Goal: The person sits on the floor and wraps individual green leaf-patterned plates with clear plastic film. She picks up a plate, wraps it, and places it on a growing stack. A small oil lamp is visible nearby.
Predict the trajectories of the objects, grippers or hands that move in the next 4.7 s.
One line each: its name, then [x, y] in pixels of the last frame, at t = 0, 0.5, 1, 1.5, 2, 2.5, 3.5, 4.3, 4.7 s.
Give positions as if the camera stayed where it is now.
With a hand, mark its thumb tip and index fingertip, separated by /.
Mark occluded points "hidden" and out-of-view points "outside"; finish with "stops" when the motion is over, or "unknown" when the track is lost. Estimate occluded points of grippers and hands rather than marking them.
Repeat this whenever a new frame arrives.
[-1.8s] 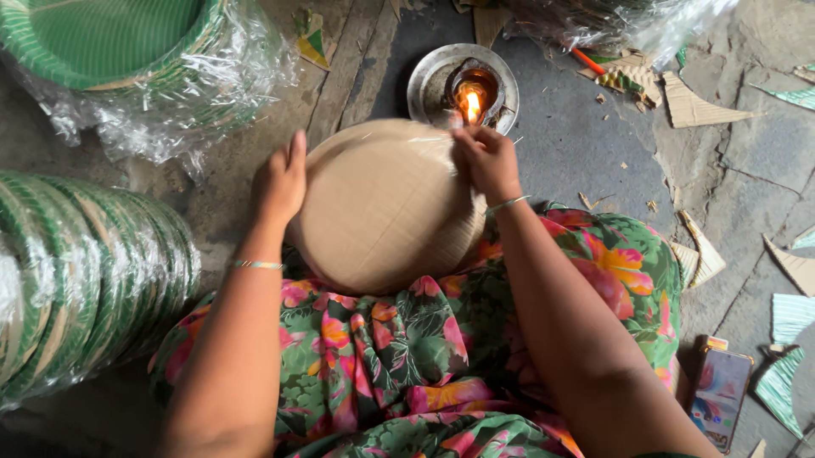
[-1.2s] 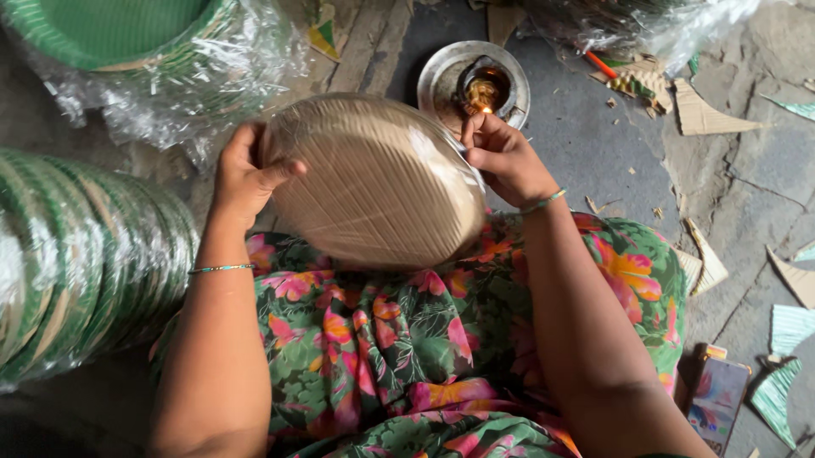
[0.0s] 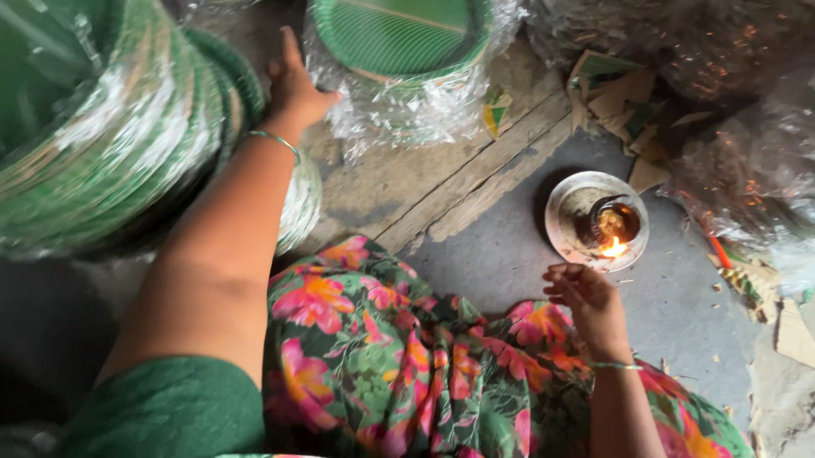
plastic-wrapped pack of green leaf-patterned plates: [400, 25] [422, 71] [448, 125] [480, 189] [471, 219] [481, 221] [485, 235] [505, 280] [510, 276]
right hand: [558, 275]/[553, 271] [552, 275]/[547, 269] [571, 234]/[583, 203] [615, 241]/[622, 243] [510, 268]/[554, 257] [535, 282]/[526, 284] [588, 254]/[577, 268] [596, 260]/[611, 267] [552, 264]/[550, 257]

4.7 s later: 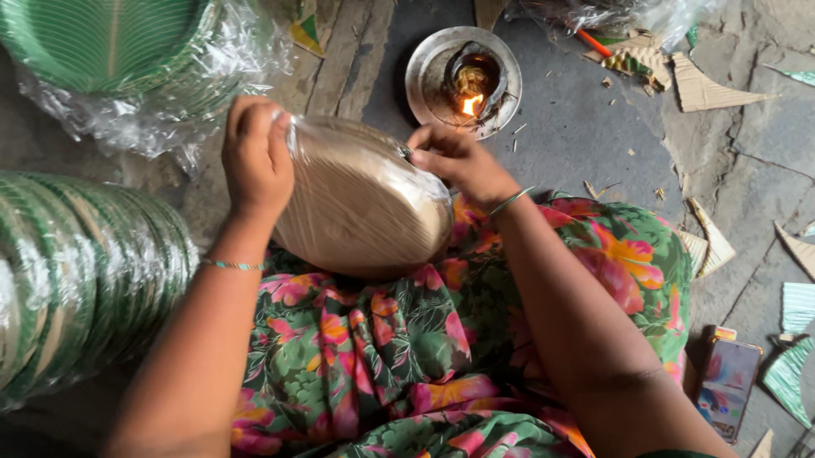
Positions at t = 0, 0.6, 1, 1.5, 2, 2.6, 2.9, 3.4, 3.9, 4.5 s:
plastic-wrapped pack of green leaf-patterned plates: [360, 198] [341, 216] [389, 184] [349, 189] [328, 152] [348, 147] [369, 243] [351, 148] [403, 181] [366, 181]
left hand: [283, 116]/[278, 117] [211, 138]/[239, 152] [328, 208]/[307, 193] [272, 186]/[265, 163] [310, 238]/[293, 199] [292, 219]/[289, 225] [149, 267]/[158, 258] [214, 115]/[216, 115] [320, 123]/[318, 125] [266, 107]/[265, 107]
right hand: [410, 157]/[407, 150] [331, 162]/[319, 148] [481, 111]/[481, 118] [436, 153]/[440, 149] [428, 136]/[424, 126] [428, 209]/[431, 203] [521, 171]/[498, 154] [458, 112]/[458, 123] [474, 110]/[481, 107] [441, 142]/[445, 130]

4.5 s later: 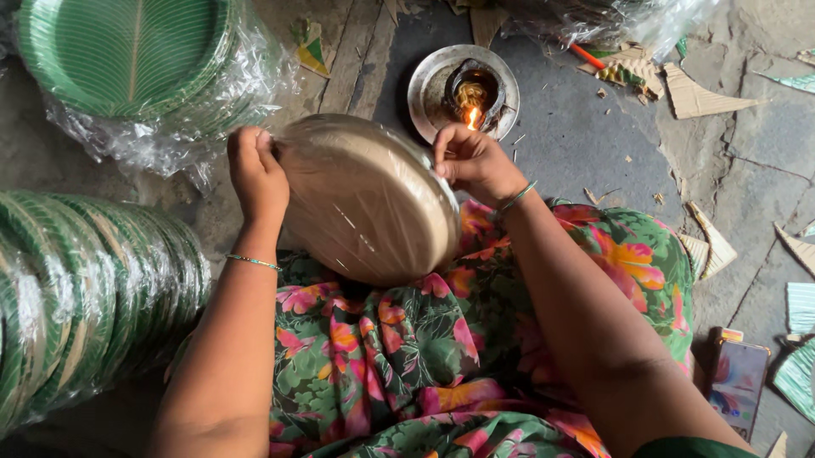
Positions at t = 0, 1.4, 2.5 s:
plastic-wrapped pack of green leaf-patterned plates: [365, 200] [351, 173] outside
left hand: [264, 132]/[264, 132] [283, 195]/[225, 136] [131, 144]/[24, 103]
right hand: [436, 162]/[440, 151] [463, 164]/[468, 153] [422, 178]/[419, 177]

